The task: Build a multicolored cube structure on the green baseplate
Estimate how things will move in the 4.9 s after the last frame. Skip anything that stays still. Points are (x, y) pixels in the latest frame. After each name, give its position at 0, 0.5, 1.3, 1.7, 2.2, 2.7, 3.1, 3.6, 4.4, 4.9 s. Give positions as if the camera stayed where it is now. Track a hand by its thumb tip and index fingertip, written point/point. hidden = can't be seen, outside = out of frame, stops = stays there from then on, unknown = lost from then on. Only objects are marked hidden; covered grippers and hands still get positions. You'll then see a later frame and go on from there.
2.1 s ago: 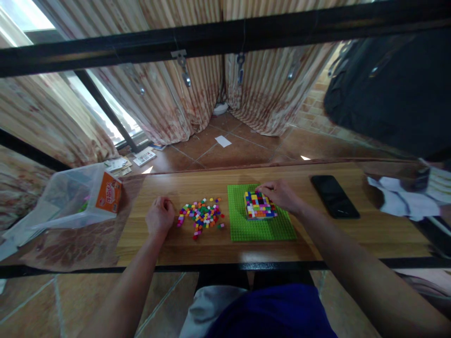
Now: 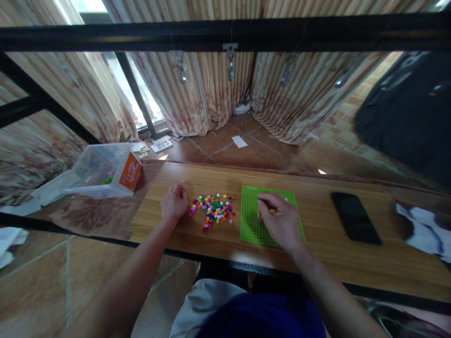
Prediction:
small white brick: (230, 222) (230, 222) (230, 222) (230, 222) (230, 222) (230, 222) (230, 222) (229, 221) (273, 193) (270, 196)
right hand: (260, 202)/(255, 199) (275, 194)/(271, 194) (274, 195)/(271, 196) (275, 196)/(271, 196) (275, 196)/(271, 195) (275, 195)/(271, 196) (252, 212)/(247, 212) (230, 222)/(228, 226) (273, 194)/(270, 194) (271, 197)/(267, 201)

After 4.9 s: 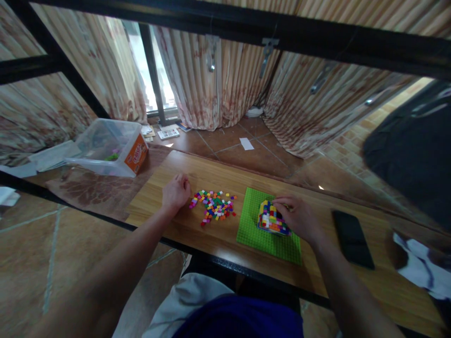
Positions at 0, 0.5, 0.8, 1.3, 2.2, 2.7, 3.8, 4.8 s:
small red brick: (234, 214) (234, 214) (234, 214) (234, 214) (259, 200) (273, 203) (273, 202) hidden
right hand: (275, 203)/(270, 207) (275, 204)/(273, 204) (276, 205)/(273, 204) (259, 207)/(254, 207) (261, 205)/(256, 203) (274, 203)/(270, 204) (274, 203)/(271, 205) (233, 200)/(231, 201)

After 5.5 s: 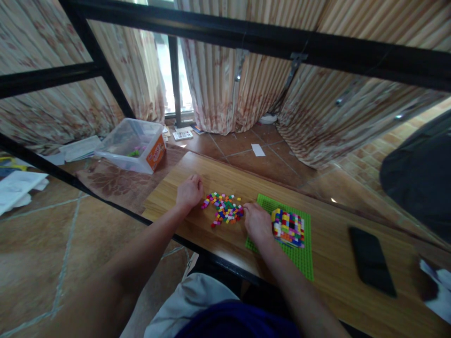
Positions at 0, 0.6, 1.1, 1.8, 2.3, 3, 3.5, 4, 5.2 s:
small red brick: (244, 207) (259, 207) (291, 208) (286, 205) (286, 207) hidden hidden hidden hidden
right hand: (247, 209)/(242, 212) (261, 207)/(258, 209) (294, 209)/(285, 208) (288, 210)/(279, 204) (286, 211)/(280, 205) (247, 212)/(243, 211) (262, 207)/(257, 209) (288, 211)/(279, 212) (286, 209)/(279, 205)

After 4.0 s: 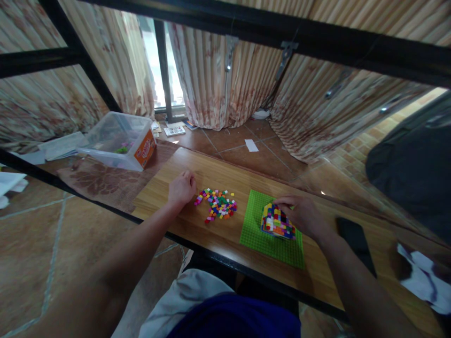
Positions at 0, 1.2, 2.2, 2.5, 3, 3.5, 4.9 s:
small orange brick: hidden hidden (228, 217) (225, 216) (228, 217) (237, 212) (272, 204)
right hand: (280, 204)/(272, 206) (278, 203)/(272, 199) (229, 219)/(227, 219) (226, 217)/(224, 218) (229, 218)/(226, 219) (240, 213)/(235, 212) (276, 206)/(269, 204)

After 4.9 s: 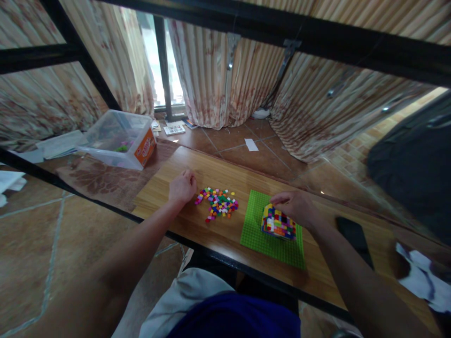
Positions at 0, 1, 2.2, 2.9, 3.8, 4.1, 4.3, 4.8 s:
right hand: (277, 205)/(269, 203) (263, 206)/(258, 202) (259, 209)/(252, 209) (274, 203)/(266, 201) (277, 202)/(267, 199) (276, 201)/(268, 199) (275, 202)/(269, 200) (285, 203)/(280, 195)

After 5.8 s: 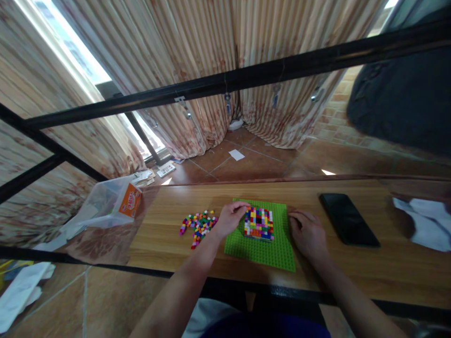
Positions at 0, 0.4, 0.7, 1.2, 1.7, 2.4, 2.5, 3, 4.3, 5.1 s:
left hand: (246, 208)/(252, 208) (249, 207)/(252, 208) (249, 209)/(253, 210) (250, 211)/(254, 211) (206, 206)/(212, 203) (232, 213)/(237, 213) (242, 216)/(248, 217) (248, 217)/(254, 205) (248, 207)/(251, 203) (255, 210)/(258, 211)

